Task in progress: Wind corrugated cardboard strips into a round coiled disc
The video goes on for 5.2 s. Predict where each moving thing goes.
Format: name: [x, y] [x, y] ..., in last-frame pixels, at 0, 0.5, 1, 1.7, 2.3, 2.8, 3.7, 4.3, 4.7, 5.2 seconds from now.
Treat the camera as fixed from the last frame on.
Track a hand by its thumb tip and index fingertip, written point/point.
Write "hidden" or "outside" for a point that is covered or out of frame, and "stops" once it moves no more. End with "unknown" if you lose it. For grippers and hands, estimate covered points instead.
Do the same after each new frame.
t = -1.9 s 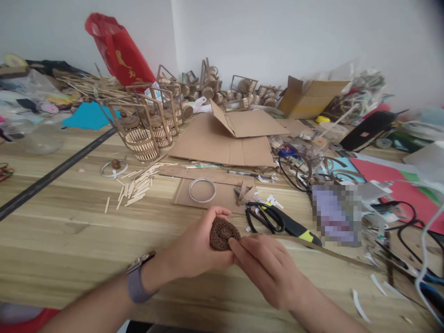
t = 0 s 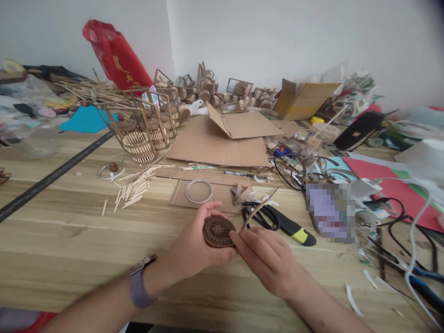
coiled corrugated cardboard disc: [219, 231] [217, 240] [219, 244] [214, 219] [217, 227] [182, 185] [214, 247] [210, 233] [213, 239] [215, 239]
thin white tape roll: [199, 191] [199, 191] [199, 191] [199, 191] [199, 191] [200, 191] [213, 206] [205, 196] [209, 198] [208, 200]
left hand: [237, 255]/[222, 205] [229, 282]/[229, 212] [231, 282]/[232, 213] [225, 238]/[223, 203] [227, 245]/[227, 211] [201, 192]/[196, 173] [212, 271]/[229, 234] [212, 253]/[225, 218] [212, 256]/[226, 223] [209, 253]/[224, 224]
right hand: [247, 248]/[229, 238] [245, 247]/[230, 242] [248, 246]/[234, 239] [237, 228]/[239, 223] [232, 229]/[226, 227] [213, 212]/[208, 203] [225, 215]/[227, 193] [244, 200]/[243, 196] [240, 203]/[239, 206] [238, 205]/[229, 201]

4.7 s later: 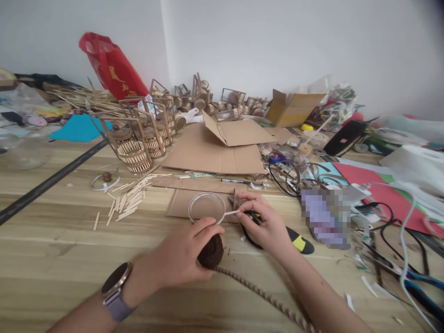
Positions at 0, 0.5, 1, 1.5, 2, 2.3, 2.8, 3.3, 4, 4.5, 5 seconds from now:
coiled corrugated cardboard disc: [211, 252] [214, 251] [214, 251] [205, 231] [209, 234] [210, 235] [211, 237] [213, 236] [216, 240] [218, 244] [215, 238]
thin white tape roll: [207, 209] [206, 211] [206, 212] [190, 201] stops
short piece of white tape: hidden hidden hidden [240, 213] [225, 230] [223, 231] [223, 229] [223, 229] [225, 230] [229, 250] [224, 235]
left hand: [211, 269]/[224, 234] [207, 267]/[222, 234] [208, 263]/[221, 236] [208, 247]/[215, 215] [213, 253]/[221, 217] [214, 255]/[221, 217] [212, 253]/[224, 220] [211, 251]/[224, 218] [215, 252]/[227, 220] [218, 251]/[231, 224] [219, 253]/[224, 220]
right hand: [237, 212]/[237, 215] [236, 215]/[226, 211] [231, 218]/[229, 226] [245, 208]/[246, 209] [224, 240]/[226, 228] [222, 240]/[225, 228] [220, 238]/[224, 227] [221, 236]/[221, 225] [224, 237]/[226, 212] [227, 230]/[224, 222] [221, 261]/[223, 211]

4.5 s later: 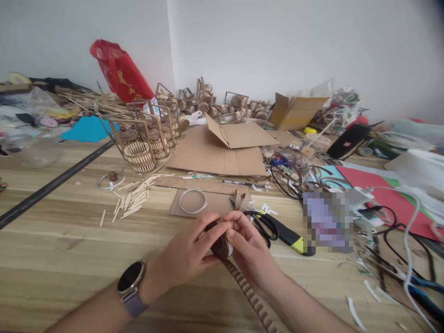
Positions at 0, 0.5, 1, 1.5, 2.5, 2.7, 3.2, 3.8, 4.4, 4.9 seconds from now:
coiled corrugated cardboard disc: [219, 241] [216, 236] [213, 230] stops
short piece of white tape: [230, 248] [225, 233] [221, 222] [220, 223] [220, 222] [221, 224] [219, 220] [221, 223] [227, 223] [266, 200]
left hand: [219, 249]/[232, 222] [220, 252]/[225, 219] [207, 239]/[218, 211] [207, 240]/[218, 213] [209, 242]/[221, 214] [208, 243]/[221, 215] [208, 240]/[220, 212] [209, 243]/[221, 215] stops
right hand: [228, 228]/[225, 221] [222, 257]/[224, 210] [228, 230]/[223, 232] [228, 230]/[223, 235] [229, 231]/[222, 233] [231, 229]/[223, 234] [228, 230]/[218, 230] [230, 229]/[224, 235] [236, 221]/[234, 227] [268, 196]/[273, 205]

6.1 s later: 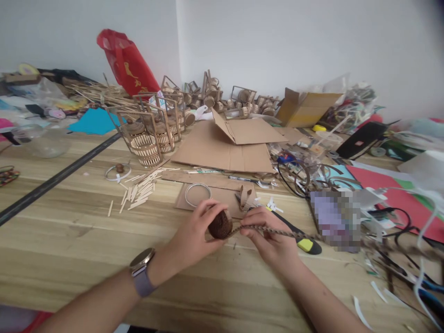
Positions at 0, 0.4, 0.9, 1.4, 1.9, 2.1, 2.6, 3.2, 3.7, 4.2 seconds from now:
coiled corrugated cardboard disc: [220, 224] [223, 230] [224, 230] [223, 226] [219, 216] [221, 220] [222, 222] [221, 222] [219, 220] [225, 232]
left hand: [219, 235]/[229, 208] [219, 240]/[233, 214] [216, 233]/[232, 211] [214, 226]/[236, 208] [215, 225]/[219, 198] [212, 229]/[223, 202] [214, 228]/[228, 202] [211, 225]/[228, 209] [218, 224]/[219, 195] [218, 232]/[235, 219]
right hand: [241, 226]/[240, 229] [239, 227]/[239, 228] [229, 228]/[237, 224] [229, 225]/[237, 239] [228, 222]/[236, 238] [232, 219]/[238, 233] [231, 219]/[236, 230] [230, 222]/[232, 234] [227, 219]/[228, 232] [227, 224]/[240, 238]

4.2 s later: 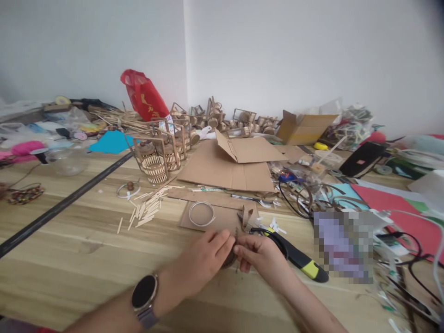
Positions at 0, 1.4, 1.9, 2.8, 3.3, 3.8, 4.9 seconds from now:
coiled corrugated cardboard disc: [227, 253] [253, 219] [219, 270] [263, 219] [241, 245] [240, 235] [233, 239]
small stick and cardboard basket with handle: [154, 169] [198, 238] [213, 283] [205, 208] [216, 162] stops
left hand: [220, 253]/[237, 240] [192, 186]/[203, 199] [225, 238]/[232, 246] [208, 154]/[219, 159] [218, 131]/[221, 135] [238, 169]/[235, 154] [229, 250]/[238, 218]
right hand: [228, 245]/[241, 260] [264, 212]/[275, 233] [231, 246]/[250, 258] [276, 212]/[290, 237] [253, 229]/[262, 247] [255, 224]/[262, 246] [234, 238]/[247, 260]

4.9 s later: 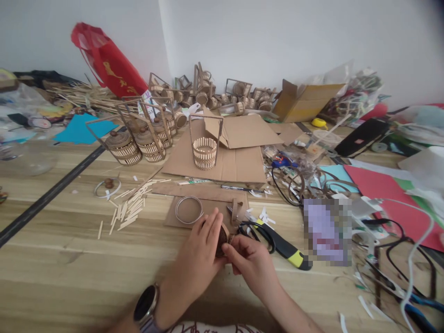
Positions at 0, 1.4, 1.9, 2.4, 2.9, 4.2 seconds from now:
coiled corrugated cardboard disc: [220, 239] [205, 266] [204, 253] [209, 259] [199, 248] [208, 248]
thin white tape roll: [189, 210] [201, 223] [193, 215] [196, 218] [187, 211] [178, 215]
short piece of white tape: hidden hidden hidden hidden [249, 209] [220, 249]
left hand: [217, 247]/[226, 217] [204, 297]/[217, 247] [203, 272]/[210, 232] [207, 277]/[213, 235] [200, 264]/[209, 229] [213, 266]/[220, 228]
right hand: [220, 242]/[234, 259] [222, 226]/[221, 221] [231, 218]/[222, 214] [219, 222]/[220, 228] [248, 200]/[248, 204] [221, 243]/[224, 248]

